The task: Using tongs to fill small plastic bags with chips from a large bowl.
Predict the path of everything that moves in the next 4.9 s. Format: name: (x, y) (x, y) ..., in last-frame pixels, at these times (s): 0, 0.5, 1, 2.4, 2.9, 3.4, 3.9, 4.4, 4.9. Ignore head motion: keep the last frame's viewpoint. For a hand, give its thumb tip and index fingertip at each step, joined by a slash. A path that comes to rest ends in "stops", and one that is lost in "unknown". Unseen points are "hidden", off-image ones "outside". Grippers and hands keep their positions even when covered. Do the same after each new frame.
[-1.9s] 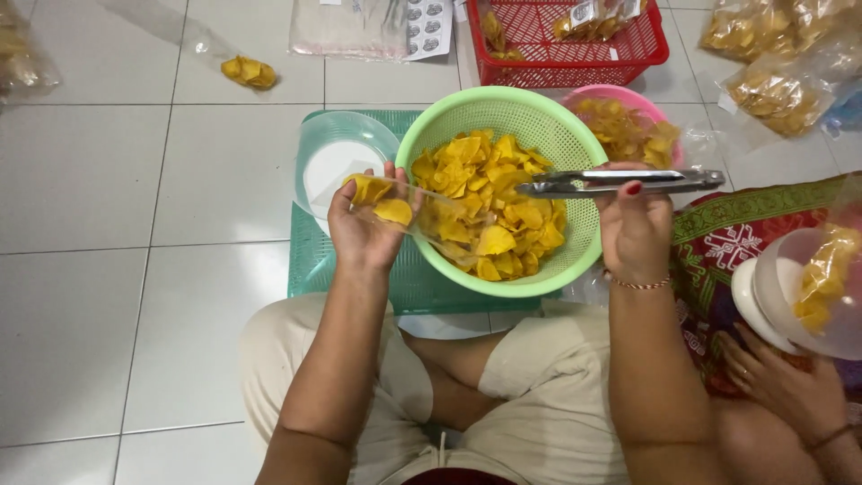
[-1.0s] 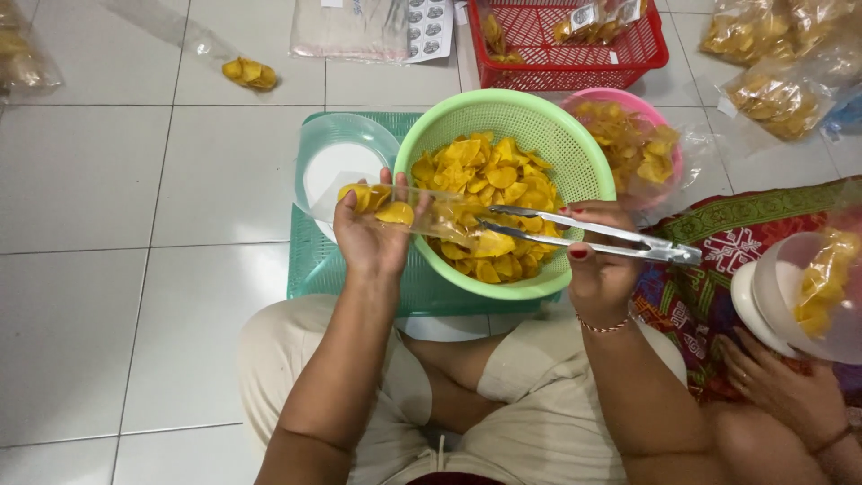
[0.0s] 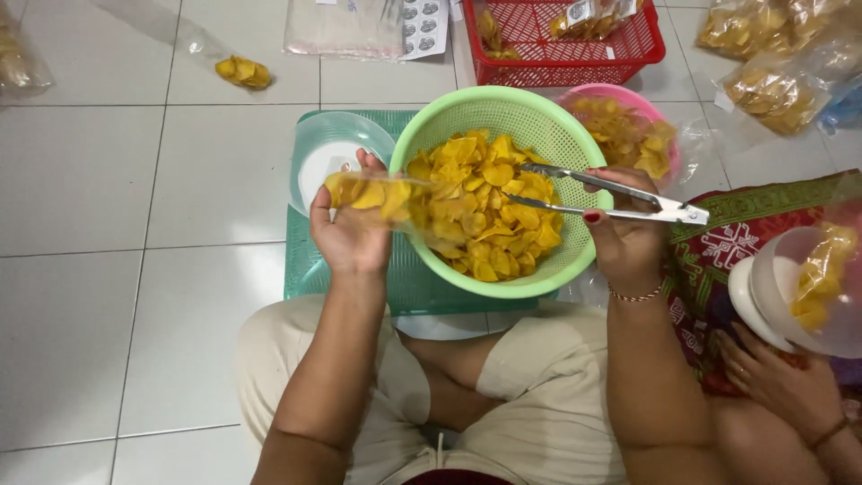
metal tongs: (609, 198) (576, 220) (601, 191) (562, 211) (582, 203) (601, 185) (543, 227) (530, 259) (495, 275)
narrow clear bag with chips: (393, 202) (384, 201) (392, 205) (392, 208) (393, 207) (403, 210) (418, 213) (414, 214) (407, 212)
left hand: (329, 187)/(349, 172) (313, 185)/(332, 167) (324, 187)/(343, 171) (323, 187)/(340, 174) (324, 185)/(343, 173) (336, 188)/(350, 177) (350, 193)/(366, 184) (351, 187)/(368, 172) (373, 185)/(390, 167)
right hand: (583, 208)/(599, 172) (541, 237)/(551, 206) (573, 189)/(582, 179) (529, 224)/(549, 185) (557, 213)/(563, 186) (631, 183)/(598, 162) (549, 246)/(549, 199) (511, 282)/(524, 248) (465, 286)/(474, 263)

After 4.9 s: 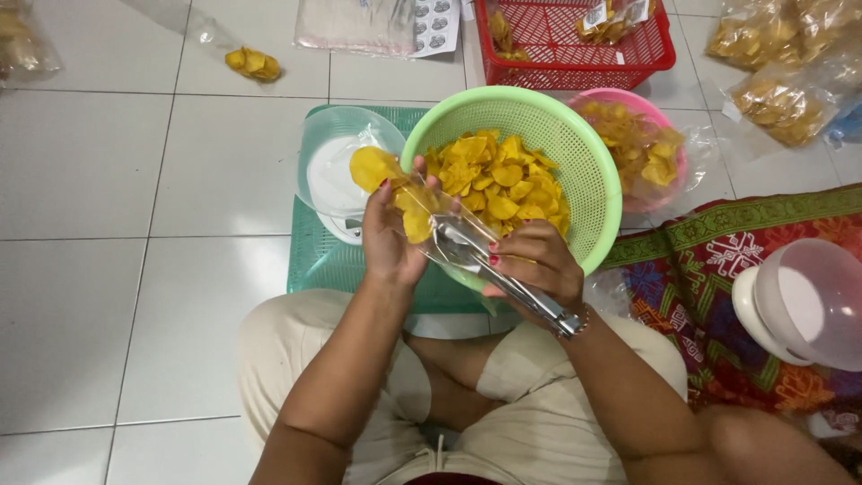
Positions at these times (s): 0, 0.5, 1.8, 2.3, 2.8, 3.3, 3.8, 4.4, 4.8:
metal tongs: (509, 275) (559, 250) (570, 208) (594, 194) (556, 229) (559, 227) (645, 224) (508, 269) (515, 272)
narrow clear bag with chips: (420, 210) (391, 197) (399, 201) (400, 199) (396, 199) (399, 201) (398, 200) (425, 207) (427, 206)
left hand: (388, 182)/(405, 164) (352, 173)/(364, 159) (340, 170)/(363, 158) (338, 171)/(362, 159) (334, 172)/(356, 158) (339, 172)/(360, 161) (342, 177)/(352, 163) (396, 184)/(409, 172) (399, 186)/(412, 172)
right hand: (479, 286)/(489, 263) (536, 260)/(551, 231) (538, 219)/(563, 189) (569, 197)/(584, 180) (536, 245)/(540, 208) (539, 240)/(543, 212) (609, 231)/(633, 205) (486, 274)/(499, 249) (489, 278)/(505, 257)

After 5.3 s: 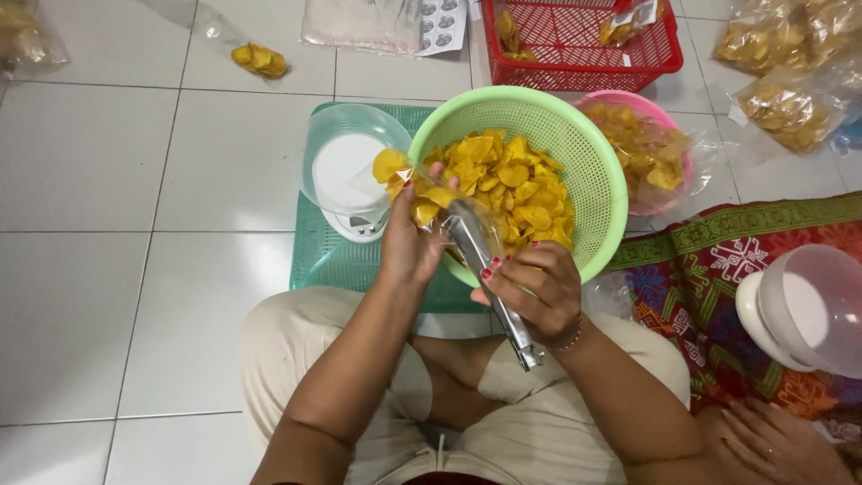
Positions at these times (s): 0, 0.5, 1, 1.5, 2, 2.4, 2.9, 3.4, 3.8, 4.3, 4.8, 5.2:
metal tongs: (494, 286) (495, 287) (499, 279) (522, 271) (557, 266) (574, 263) (571, 310) (577, 284) (628, 180) (639, 186) (637, 191) (629, 251)
narrow clear bag with chips: (431, 205) (431, 203) (429, 191) (417, 186) (414, 183) (410, 188) (404, 188) (402, 191) (390, 186) (390, 188) (393, 188) (404, 189)
left hand: (413, 185)/(431, 170) (412, 183)/(427, 170) (422, 181)/(433, 169) (410, 180)/(426, 167) (400, 176)/(415, 169) (360, 165)/(387, 153) (352, 168)/(377, 154) (354, 171)/(380, 157) (339, 168)/(364, 154) (340, 169)/(363, 156) (344, 170)/(365, 156) (353, 172)/(375, 153)
right hand: (474, 287)/(483, 278) (477, 287)/(487, 275) (482, 278)/(491, 267) (500, 279)/(514, 256) (531, 271)/(551, 245) (550, 271)/(566, 242) (540, 336)/(556, 290) (553, 292)/(562, 274) (614, 180)/(625, 168) (613, 183)/(626, 174) (614, 192)/(621, 183) (613, 261)/(622, 234)

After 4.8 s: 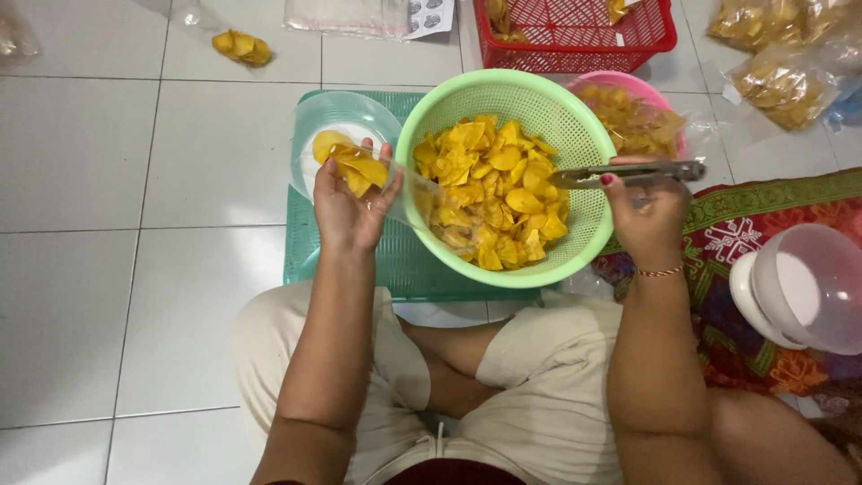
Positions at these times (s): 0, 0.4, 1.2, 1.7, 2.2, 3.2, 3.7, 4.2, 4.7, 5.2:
metal tongs: (628, 175) (620, 237) (636, 237) (541, 256) (505, 264) (539, 259) (559, 235) (497, 244) (400, 246) (397, 202)
narrow clear bag with chips: (380, 178) (391, 179) (402, 177) (431, 187) (417, 188) (371, 163) (356, 146) (352, 148) (352, 148) (346, 141)
left hand: (329, 161)/(350, 146) (338, 162)/(361, 142) (343, 169)/(369, 148) (387, 175)/(413, 153) (374, 174)/(381, 153) (372, 162)/(355, 138) (356, 152)/(307, 127) (265, 166)/(246, 143) (263, 179)/(249, 157) (258, 181)/(246, 159)
right hand: (604, 177)/(611, 168) (604, 247)/(613, 219) (628, 246)/(641, 218) (512, 260)/(534, 239) (481, 271)/(503, 237) (505, 274)/(538, 233) (528, 255)/(571, 205) (469, 287)/(503, 213) (385, 287)/(387, 230) (372, 211)/(382, 189)

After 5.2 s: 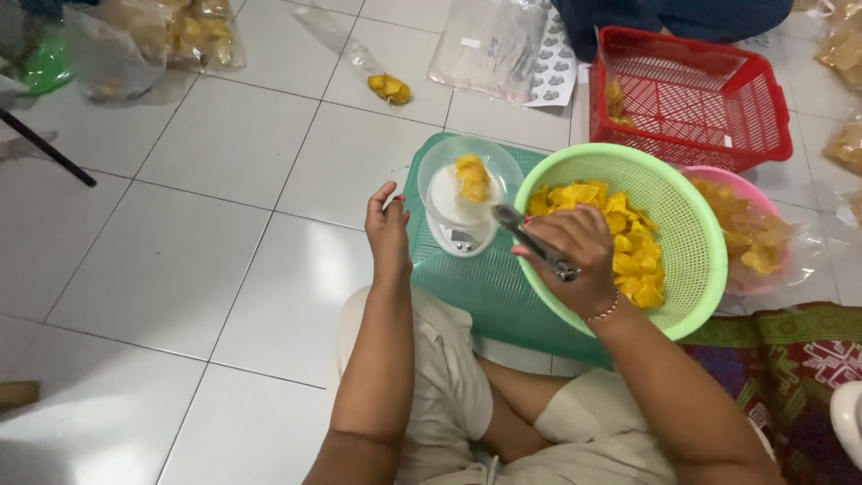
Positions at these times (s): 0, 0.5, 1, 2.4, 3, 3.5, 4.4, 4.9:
metal tongs: (535, 242) (769, 211) outside outside (688, 361) (761, 365) (810, 394) (769, 393)
narrow clear bag with chips: (474, 185) (607, 135) (840, 224) hidden hidden hidden hidden hidden
left hand: (399, 201)/(392, 183) (397, 203)/(397, 186) (397, 197)/(392, 179) (395, 204)/(394, 189) (392, 205)/(393, 194) (393, 209)/(394, 193) (734, 365)/(748, 342) (778, 364)/(792, 357)
right hand: (511, 245)/(524, 229) (730, 195)/(767, 190) outside (836, 344)/(839, 339) (685, 376)/(688, 372) (743, 373)/(753, 375) (768, 388)/(769, 383) (734, 390)/(738, 384)

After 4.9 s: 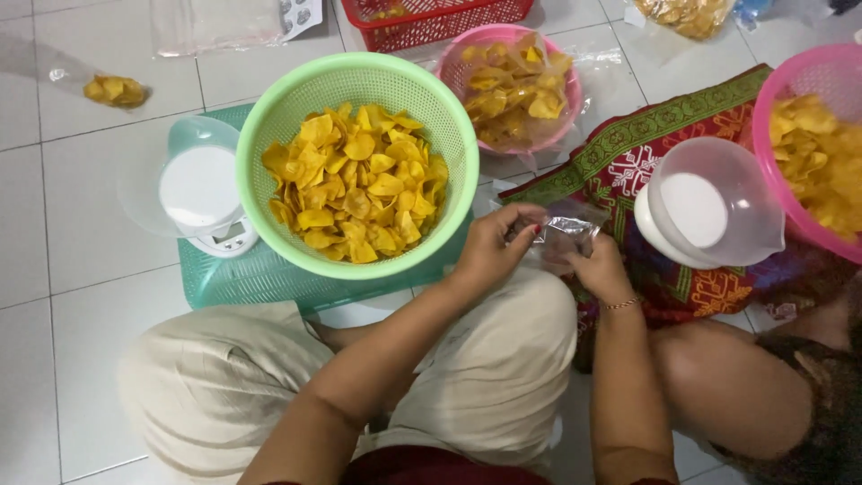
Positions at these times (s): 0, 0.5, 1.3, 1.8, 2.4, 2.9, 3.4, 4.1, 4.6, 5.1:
metal tongs: (582, 242) (558, 247) (607, 245) (351, 228) (477, 141) (392, 185) (403, 185) (375, 207) (343, 227) (346, 234)
empty clear plastic bag: (555, 234) (422, 271) (312, 372) (328, 287) (343, 199) (267, 210) (239, 195) (218, 139) (278, 125) (291, 124)
left hand: (538, 228)/(545, 216) (393, 245)/(390, 231) (259, 358)/(248, 356) (307, 272)/(299, 263) (260, 197)/(281, 160) (325, 189)/(333, 170) (285, 190)/(289, 201) (308, 192)/(303, 216) (328, 205)/(318, 229) (317, 193)/(326, 224)
right hand: (554, 254)/(558, 246) (562, 268)/(564, 270) (567, 255)/(586, 222) (341, 259)/(349, 245) (446, 133)/(446, 127) (358, 177)/(363, 166) (367, 173)/(371, 152) (339, 202)/(343, 199) (341, 222)/(323, 202) (343, 222)/(330, 211)

